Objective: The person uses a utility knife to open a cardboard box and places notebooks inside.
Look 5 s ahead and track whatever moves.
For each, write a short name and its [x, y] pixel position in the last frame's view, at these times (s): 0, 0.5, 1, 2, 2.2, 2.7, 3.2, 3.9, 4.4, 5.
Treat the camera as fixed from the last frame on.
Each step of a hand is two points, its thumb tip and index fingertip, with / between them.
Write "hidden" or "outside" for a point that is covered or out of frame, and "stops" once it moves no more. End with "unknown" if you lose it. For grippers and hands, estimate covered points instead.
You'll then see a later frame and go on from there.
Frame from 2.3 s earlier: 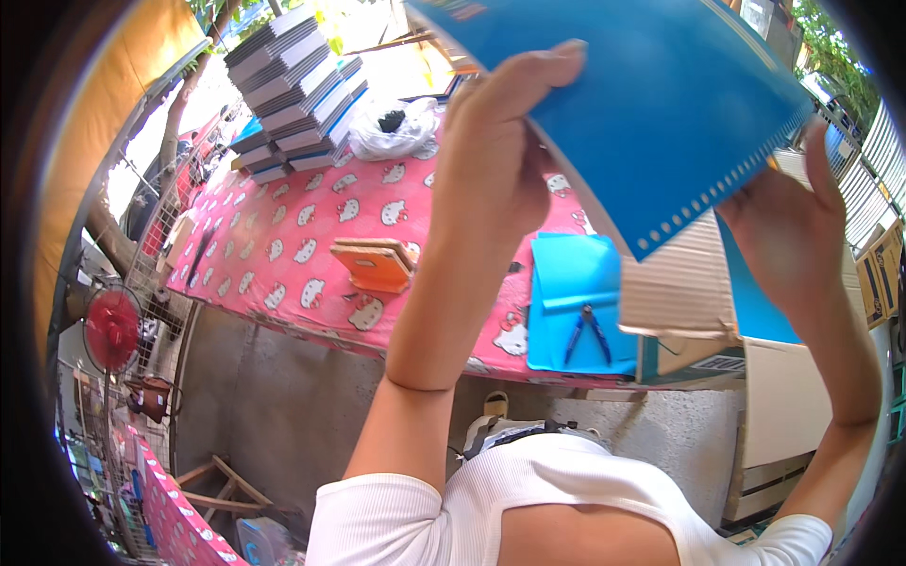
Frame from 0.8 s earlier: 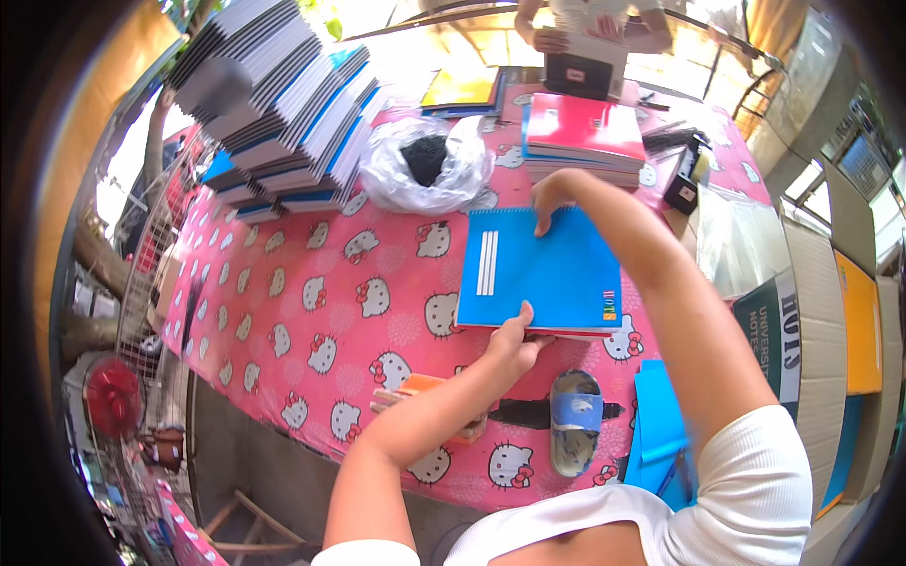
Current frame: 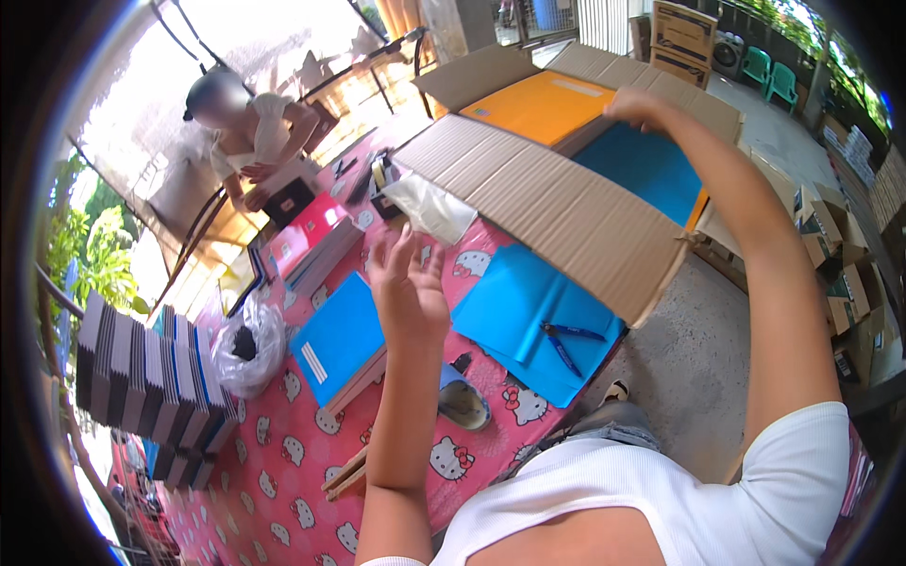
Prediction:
notebook stack with orange and blue covers: [538, 109] [528, 110] [532, 113] [536, 108] [549, 98] [267, 225] [330, 330] stops
blue plastic sheet: [644, 167] [644, 167] [644, 167] [644, 167] [644, 167] [644, 167] [644, 167] [577, 136] [459, 282] [512, 338]
left hand: [406, 238]/[397, 236] [600, 184]/[595, 175] [640, 203]/[627, 184] [625, 212]/[613, 192] [595, 145]/[580, 132] [164, 203]/[207, 179] [284, 342]/[292, 335] [295, 217]/[291, 212] [466, 279]/[381, 196] [474, 337]/[477, 278]
right hand: [603, 106]/[617, 109] [595, 72]/[587, 98] [582, 66]/[569, 88] [572, 71]/[566, 99] [555, 63]/[563, 79] [331, 187]/[271, 184] [354, 358]/[324, 345] [604, 162]/[605, 145] [508, 322]/[491, 306] [561, 352]/[571, 318]

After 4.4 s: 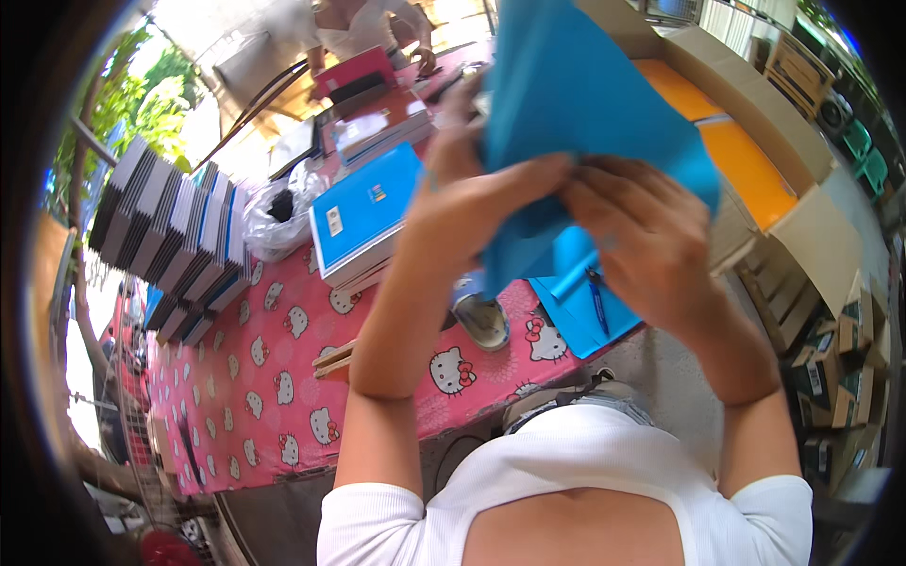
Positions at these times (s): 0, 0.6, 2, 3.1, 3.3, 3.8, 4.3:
blue plastic sheet: [587, 127] [551, 273] [509, 240] stops
notebook stack with orange and blue covers: [743, 170] [743, 170] [743, 170] [738, 169] [744, 171] [742, 169] [719, 146]
open cardboard box: [708, 156] [708, 156] [712, 140] [622, 127] stops
left hand: [567, 159]/[494, 71] [518, 260]/[541, 206] [682, 235]/[693, 218] [666, 84]/[644, 126] [684, 78]/[668, 123] [722, 109]/[709, 116] [711, 41]/[709, 50]
right hand: [585, 226]/[577, 201] [595, 306]/[615, 278] [695, 218]/[689, 214] [729, 181]/[735, 176] [740, 185]/[735, 177] [819, 166]/[814, 151] [781, 103]/[760, 120]

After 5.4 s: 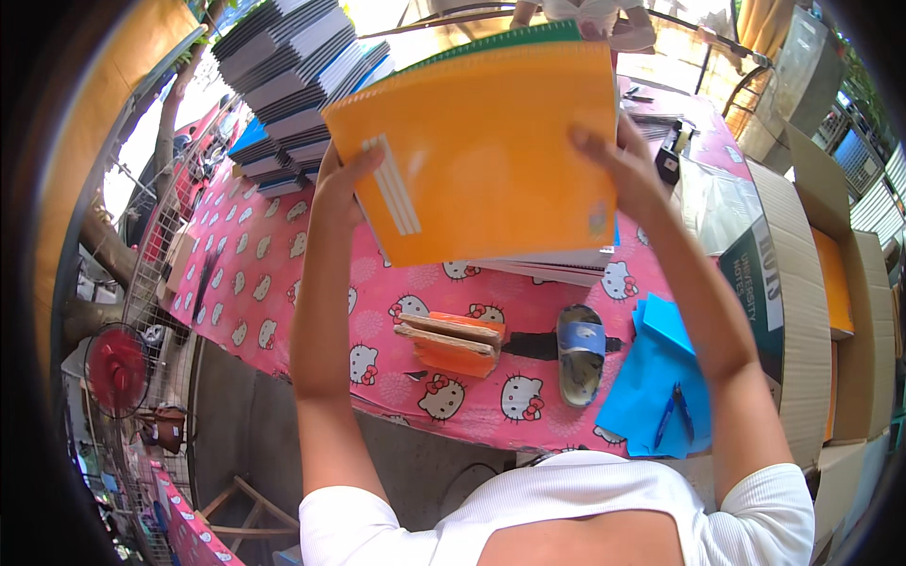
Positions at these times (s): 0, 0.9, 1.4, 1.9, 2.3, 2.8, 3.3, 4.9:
notebook stack with orange and blue covers: [481, 156] [456, 267] [459, 275] [444, 225] [498, 191] [524, 181] [542, 191] [542, 191]
left hand: [373, 152]/[376, 127] [408, 277]/[381, 234] [421, 296]/[403, 250] [290, 269]/[278, 247] [415, 198]/[400, 185] [464, 188]/[446, 178] [646, 169]/[628, 104] [871, 314]/[842, 334]
right hand: [573, 136]/[570, 115] [504, 314]/[537, 262] [509, 316]/[534, 266] [613, 209]/[562, 187] [598, 180]/[567, 183] [567, 163]/[568, 180] unknown

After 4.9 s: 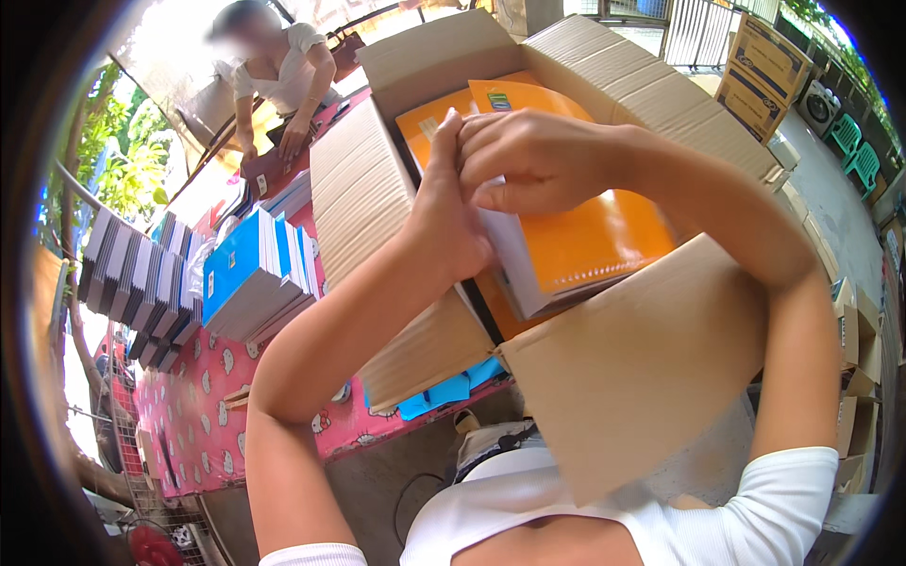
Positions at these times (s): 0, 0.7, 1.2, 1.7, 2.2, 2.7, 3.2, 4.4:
notebook stack with orange and blue covers: [573, 212] [557, 217] [335, 200] [95, 250] [125, 259] [244, 254] [207, 275] hidden
blue-handled pliers: [426, 364] [426, 364] [426, 364] [426, 364] [426, 364] [426, 364] [426, 351] [380, 485]
left hand: [450, 106]/[515, 153] [538, 186]/[524, 184] [192, 184]/[237, 148] [75, 290]/[85, 244] [111, 282]/[120, 266] [207, 261]/[221, 265] [188, 273]/[172, 250] [634, 510]/[646, 489]
right hand: [501, 205]/[497, 206] [578, 232]/[571, 179] [401, 199]/[321, 136] unknown

